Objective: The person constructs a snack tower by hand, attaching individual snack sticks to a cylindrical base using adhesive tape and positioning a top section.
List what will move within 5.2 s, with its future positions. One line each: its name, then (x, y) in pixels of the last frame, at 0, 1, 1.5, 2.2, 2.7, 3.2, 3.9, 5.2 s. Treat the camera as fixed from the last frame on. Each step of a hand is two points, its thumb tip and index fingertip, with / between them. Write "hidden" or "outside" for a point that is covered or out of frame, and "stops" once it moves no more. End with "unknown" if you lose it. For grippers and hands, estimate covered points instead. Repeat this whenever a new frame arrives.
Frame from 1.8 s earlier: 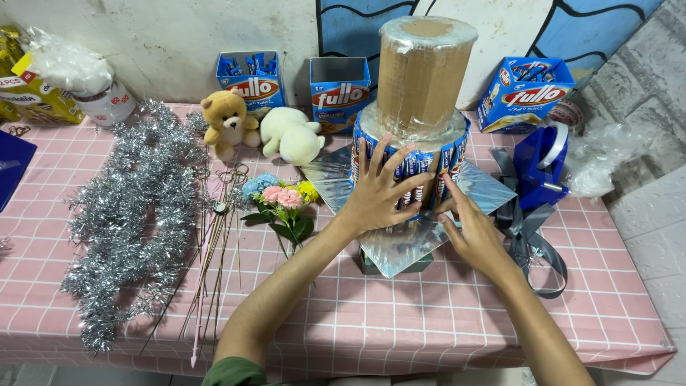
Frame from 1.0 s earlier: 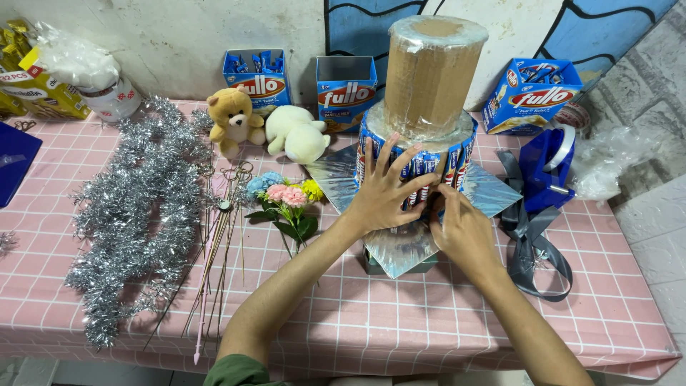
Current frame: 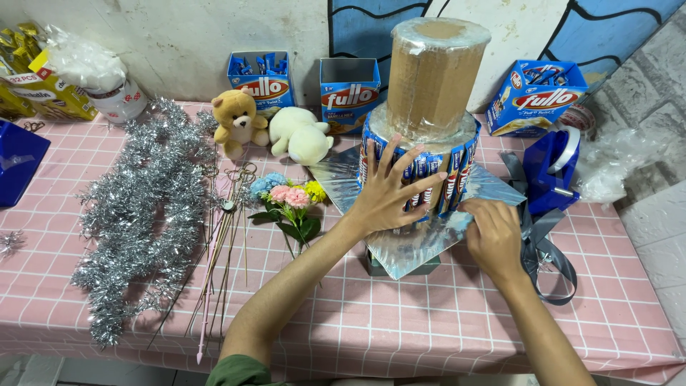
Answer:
two-tier cardboard snack tower on silver board: (423, 147) (439, 142) (425, 148) (427, 143) (428, 138) stops
left hand: (429, 204)/(446, 176) (397, 137)/(384, 106) (375, 150)/(367, 117) (433, 163)/(441, 142) (433, 162)/(443, 145) (438, 175)/(443, 144) (446, 188)/(444, 143) (445, 188)/(442, 144)
right hand: (476, 217)/(461, 208) (478, 218)/(466, 203) (490, 199)/(475, 167) (429, 186)/(450, 184) (431, 193)/(449, 199) (428, 201)/(445, 203) (449, 193)/(462, 189) (476, 183)/(478, 168)

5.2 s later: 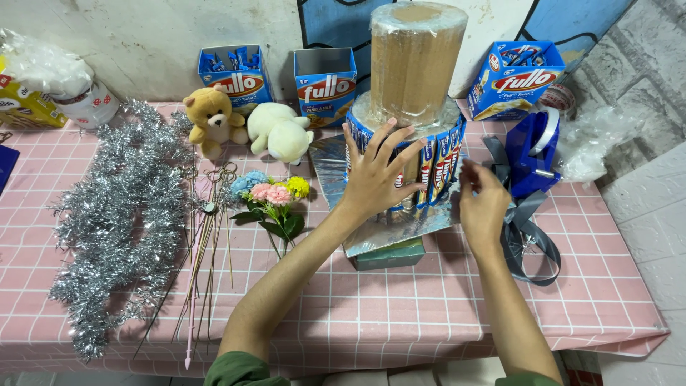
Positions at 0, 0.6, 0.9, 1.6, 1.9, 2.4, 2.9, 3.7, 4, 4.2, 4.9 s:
two-tier cardboard snack tower on silver board: (406, 133) (406, 133) (404, 134) (421, 132) stops
blue Fullo wafer stick: hidden hidden hidden hidden hidden hidden hidden hidden (324, 77) (328, 76) (308, 100)
left hand: (431, 183)/(425, 139) (431, 183)/(425, 138) (430, 183)/(424, 137) (408, 165)/(408, 131) (341, 54)/(341, 45) (354, 92)/(332, 82) (364, 106)/(336, 95) (359, 60)/(341, 77) (362, 47)/(344, 62) (363, 44)/(345, 57) (310, 52)/(305, 66)
right hand: (463, 174)/(464, 159) (453, 172)/(453, 159) (464, 168)/(474, 147) (459, 176)/(454, 170) (457, 185)/(448, 179) (448, 194)/(440, 190) (460, 215)/(448, 211) (461, 214)/(449, 211) (459, 213)/(445, 210) (458, 208)/(445, 207) (459, 187)/(451, 184)

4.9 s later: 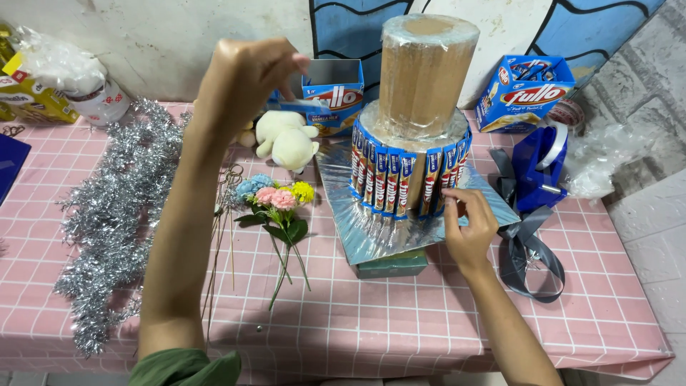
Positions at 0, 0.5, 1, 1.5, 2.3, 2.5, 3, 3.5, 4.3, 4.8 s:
blue Fullo wafer stick: (301, 105) (434, 204) (426, 203) (417, 196) (397, 234) (416, 198) (434, 178) (440, 160) (409, 190) (408, 191)
left hand: (303, 58)/(299, 72) (447, 190)/(439, 184) (428, 183)/(422, 174) (428, 181)/(428, 170) (408, 178)/(408, 171) (412, 176)/(406, 168) (398, 166)/(401, 154) (409, 188)/(405, 174) (395, 169)/(388, 144) (408, 192)/(397, 147)
right hand: (451, 197)/(444, 194) (439, 208)/(435, 194) (429, 215)/(434, 209) (419, 209)/(429, 206) (416, 237)/(414, 232) (417, 211)/(440, 216) (460, 193)/(476, 174) (476, 142)/(474, 121) (417, 169)/(420, 165) (412, 161)/(416, 156)

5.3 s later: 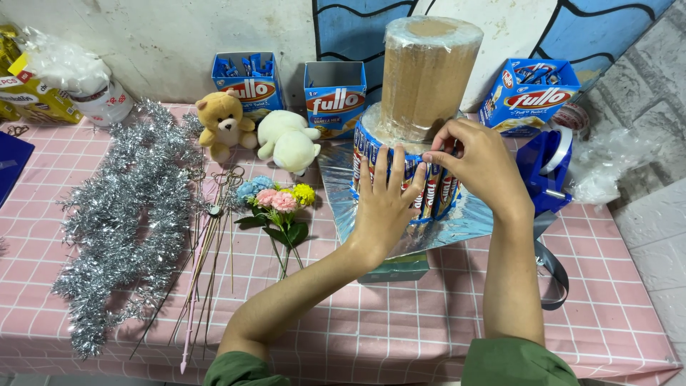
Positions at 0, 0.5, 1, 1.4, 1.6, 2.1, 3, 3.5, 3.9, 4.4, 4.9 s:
right hand: (424, 155)/(434, 152) (424, 155)/(433, 150) (563, 157)/(556, 155) (566, 175)/(563, 181) (554, 180)/(557, 182) (560, 188)/(565, 194) (570, 204)/(572, 202) (460, 139)/(453, 133) (439, 146)/(439, 143) (426, 149)/(431, 143) (426, 144)/(428, 136)

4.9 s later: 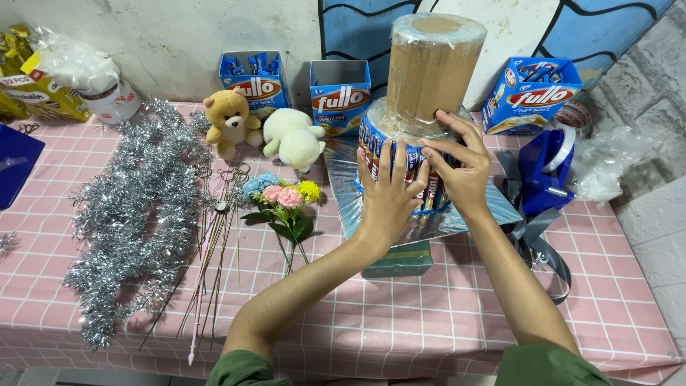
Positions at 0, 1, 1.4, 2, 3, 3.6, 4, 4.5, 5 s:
right hand: (422, 146)/(424, 138) (430, 142)/(464, 104) (431, 199)/(459, 181) (428, 204)/(450, 190) (426, 202)/(442, 204) (426, 204)/(442, 205) (439, 194)/(447, 201) (444, 194)/(451, 184) (428, 200)/(459, 188)

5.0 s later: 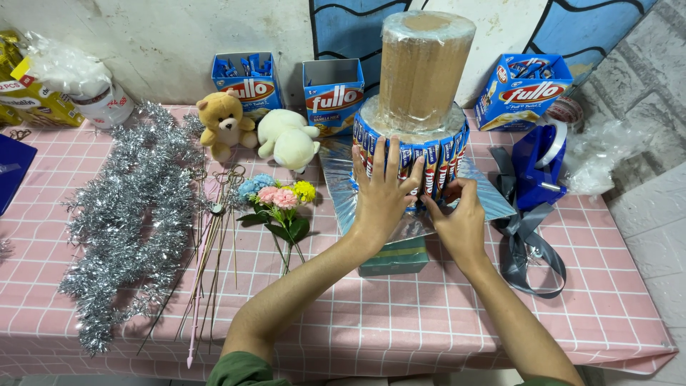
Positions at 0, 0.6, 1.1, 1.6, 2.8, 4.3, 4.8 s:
right hand: (422, 199)/(452, 185) (427, 196)/(456, 193) (567, 175)/(568, 175) (555, 176)/(552, 180) (445, 215)/(458, 170) (418, 204)/(433, 186) (421, 203)/(434, 190)

